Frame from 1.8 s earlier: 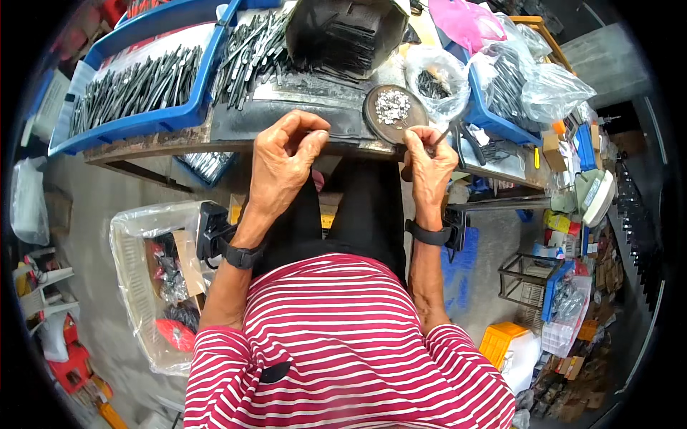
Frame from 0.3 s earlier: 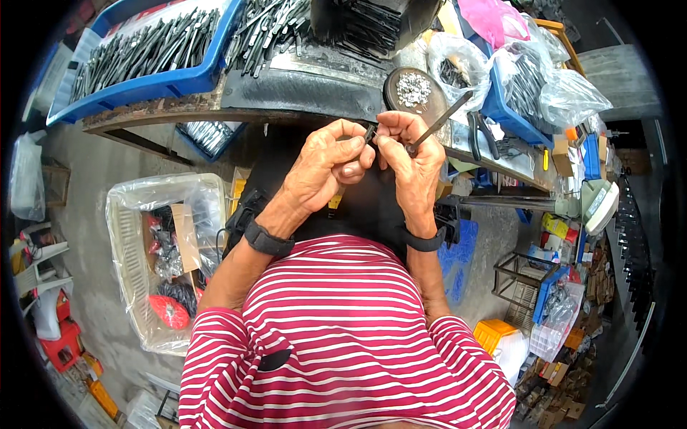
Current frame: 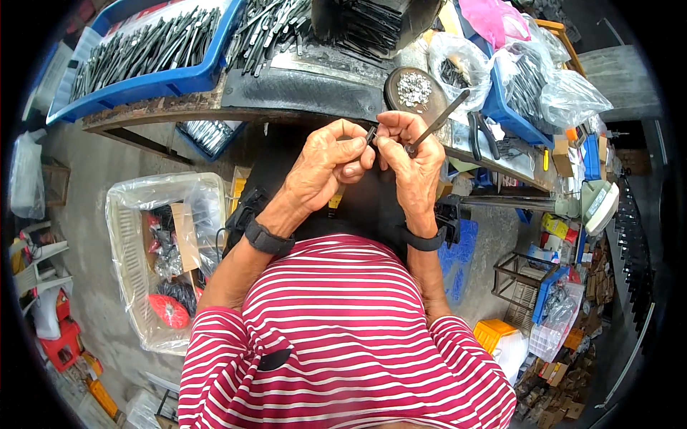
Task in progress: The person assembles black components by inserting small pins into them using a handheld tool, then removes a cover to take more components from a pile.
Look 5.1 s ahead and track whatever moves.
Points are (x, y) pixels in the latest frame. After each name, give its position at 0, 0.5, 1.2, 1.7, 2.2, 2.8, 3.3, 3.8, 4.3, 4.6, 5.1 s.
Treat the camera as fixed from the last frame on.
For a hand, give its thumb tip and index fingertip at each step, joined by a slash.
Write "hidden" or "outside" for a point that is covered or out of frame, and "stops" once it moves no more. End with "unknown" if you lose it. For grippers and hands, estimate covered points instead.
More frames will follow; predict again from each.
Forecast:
metal hand tool with dark handle: (426, 133) (423, 133) (429, 135) (436, 134) (473, 122) (482, 98) (456, 65) (445, 60) (485, 77) (465, 106) (429, 117)
long black component: (366, 139) (368, 140) (369, 137) (366, 131) (359, 127) (361, 130) (371, 133) (376, 141) (375, 138) (377, 134) (372, 129)
short black tip piece: hidden hidden hidden hidden hidden hidden hidden hidden (457, 65) (439, 77) (382, 119)
left hand: (363, 138)/(365, 136) (365, 141)/(365, 139) (363, 140)/(363, 139) (362, 127)/(366, 132) (361, 131)/(359, 125) (355, 130)/(363, 126) (363, 137)/(372, 134) (366, 145)/(376, 141) (369, 144)/(374, 136) (371, 140)/(379, 129) (360, 139)/(368, 131)
right hand: (384, 135)/(384, 120) (384, 135)/(383, 119) (392, 138)/(396, 113) (399, 137)/(401, 114) (452, 113)/(452, 102) (462, 97)/(465, 88) (455, 77)/(453, 70) (445, 76)/(447, 69) (461, 72)/(466, 73) (436, 90)/(433, 85) (402, 99)/(394, 102)

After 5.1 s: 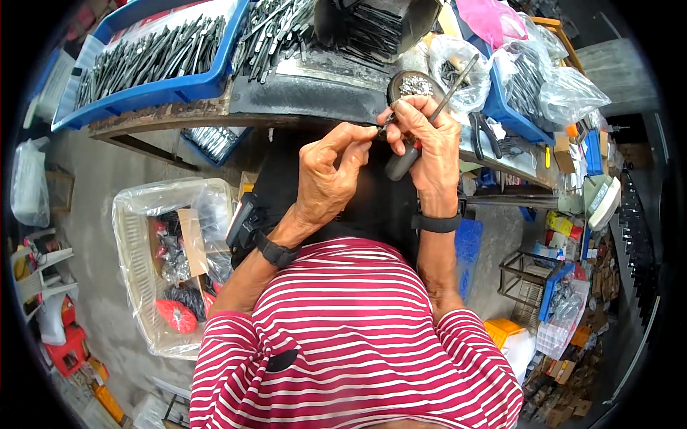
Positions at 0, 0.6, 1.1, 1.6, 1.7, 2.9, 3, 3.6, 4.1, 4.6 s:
metal hand tool with dark handle: (432, 119) (432, 124) (432, 128) (430, 126) (431, 126) (433, 130) (438, 126) (455, 112) (510, 63) (522, 68)
long black component: (377, 132) (377, 134) (373, 136) (371, 136) (372, 136) (378, 132) (381, 128) (380, 87) (380, 90) (381, 93)
short black tip piece: (386, 122) (387, 125) (384, 128) (382, 128) (383, 128) (387, 123) (391, 119) (393, 77) (391, 80) (393, 83)
left hand: (366, 142)/(374, 134) (366, 145)/(373, 136) (364, 143)/(371, 136) (364, 142)/(370, 135) (365, 143)/(371, 135) (371, 135)/(377, 131) (374, 130)/(380, 126) (378, 89)/(377, 85) stops
right hand: (406, 103)/(398, 105) (405, 110)/(397, 114) (403, 112)/(396, 116) (400, 112)/(393, 116) (399, 112)/(392, 118) (401, 116)/(400, 119) (403, 110)/(402, 115) (460, 92)/(449, 83) (486, 50)/(479, 35) (491, 50)/(495, 39)

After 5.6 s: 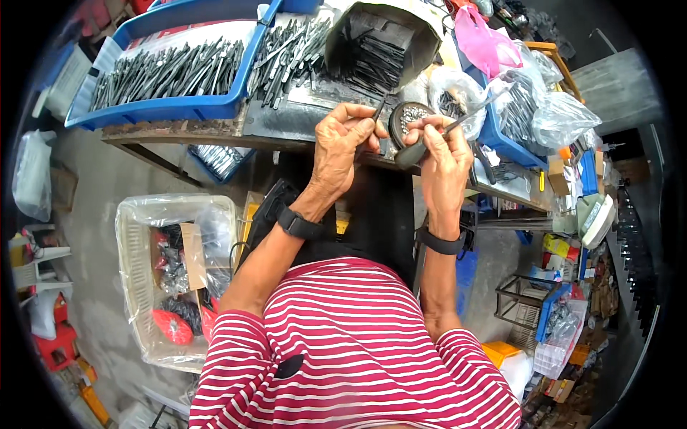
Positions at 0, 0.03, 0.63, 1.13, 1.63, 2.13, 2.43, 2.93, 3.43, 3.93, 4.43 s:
metal hand tool with dark handle: (447, 129) (444, 130) (439, 145) (441, 144) (412, 138) (420, 143) (428, 143) (432, 156) (426, 159) (432, 163) (428, 158)
long black component: (372, 121) (372, 122) (362, 147) (361, 149) (359, 150) (363, 155) (370, 157) (375, 156) (376, 158) (377, 162) (376, 155)
short black tip piece: (381, 104) (381, 104) (372, 128) (373, 132) (369, 136) (370, 144) (381, 143) (386, 145) (387, 145) (391, 148) (386, 144)
left hand: (374, 121)/(374, 112) (373, 122)/(373, 113) (363, 143)/(365, 132) (362, 148)/(364, 139) (358, 152)/(360, 143) (362, 156)/(366, 145) (367, 160)/(370, 150) (372, 159)/(373, 150) (374, 159)/(376, 151) (371, 163)/(376, 153) (376, 157)/(379, 147)
right hand: (430, 128)/(425, 119) (425, 130)/(421, 121) (420, 144)/(421, 132) (424, 149)/(428, 140) (400, 150)/(414, 136) (406, 155)/(414, 147) (413, 151)/(418, 150) (395, 156)/(396, 155) (385, 156)/(393, 150) (389, 158)/(399, 151) (387, 151)/(400, 136)

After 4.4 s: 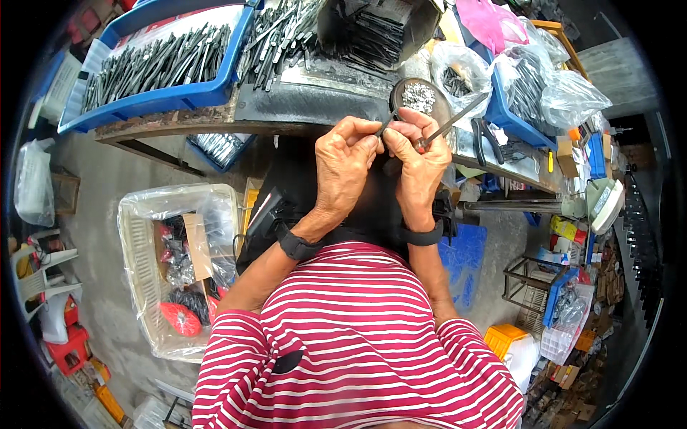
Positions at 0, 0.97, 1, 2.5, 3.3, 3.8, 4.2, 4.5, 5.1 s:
metal hand tool with dark handle: (433, 136) (424, 137) (427, 136) (422, 127) (422, 134) (445, 137) (466, 138) (445, 135) (424, 133)
left hand: (378, 136)/(380, 126) (373, 135)/(375, 126) (374, 135)/(376, 126) (299, 54)/(309, 32) (282, 33)/(278, 23) (353, 69)/(363, 64) (348, 74)/(356, 64) (345, 78)/(357, 62) (329, 87)/(345, 79)
right hand: (390, 129)/(403, 113) (393, 122)/(394, 116) (395, 122)/(396, 114) (400, 121)/(392, 131) (401, 132)/(394, 137) (424, 131)/(417, 136) (443, 131)/(439, 128) (427, 137)/(438, 120) (417, 135)/(428, 125)

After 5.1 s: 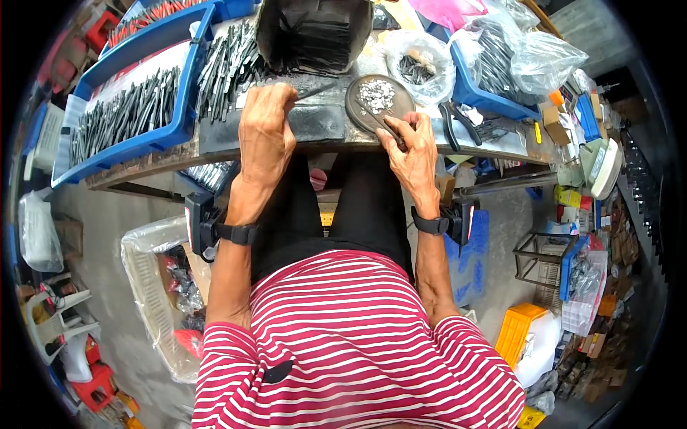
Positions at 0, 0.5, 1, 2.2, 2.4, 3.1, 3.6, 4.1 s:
metal hand tool with dark handle: (389, 130) (391, 127) (390, 119) (378, 141) (377, 140) (375, 140) (379, 142) (382, 144)
long black component: (306, 94) (319, 140) (333, 151) (328, 163) (329, 159) (330, 155) (333, 148) (324, 145)
left hand: (279, 106)/(290, 95) (310, 138)/(313, 126) (323, 144)/(317, 115) (333, 159)/(337, 154) (333, 161)/(336, 159) (332, 160)/(331, 157) (329, 155)/(330, 148) (324, 150)/(328, 146)
right hand: (382, 134)/(392, 120) (382, 135)/(389, 126) (381, 131)/(386, 125) (343, 149)/(337, 136) (343, 148)/(339, 135) (341, 149)/(339, 132) (345, 144)/(344, 127) (350, 152)/(349, 125)

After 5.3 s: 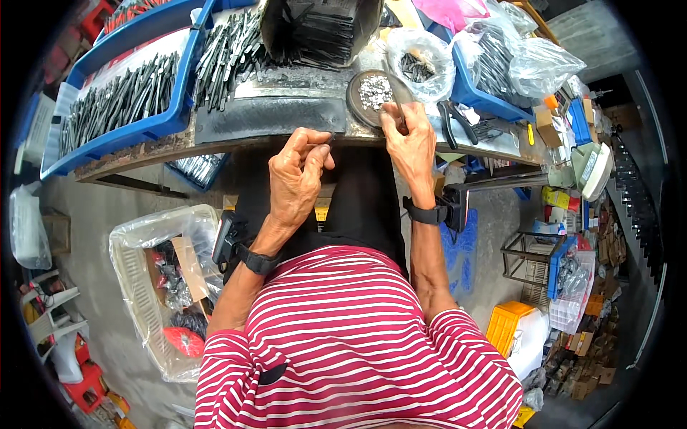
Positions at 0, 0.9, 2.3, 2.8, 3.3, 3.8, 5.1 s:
metal hand tool with dark handle: (399, 113) (384, 115) (386, 134) (388, 134) (384, 130) (389, 116) (386, 114)
long black component: (327, 140) (332, 143) (334, 142) (335, 144) (336, 139) (333, 137) (336, 112)
left hand: (324, 147)/(329, 140) (330, 150)/(335, 145) (327, 147)/(332, 139) (326, 147)/(331, 140) (333, 142)/(336, 135) (330, 138)/(333, 133) (337, 111)/(337, 105)
right hand: (388, 115)/(390, 108) (373, 128)/(382, 113) (341, 144)/(347, 132) (344, 142)/(353, 126) (343, 136)/(353, 111) (344, 136)/(351, 102) (347, 107)/(353, 94)

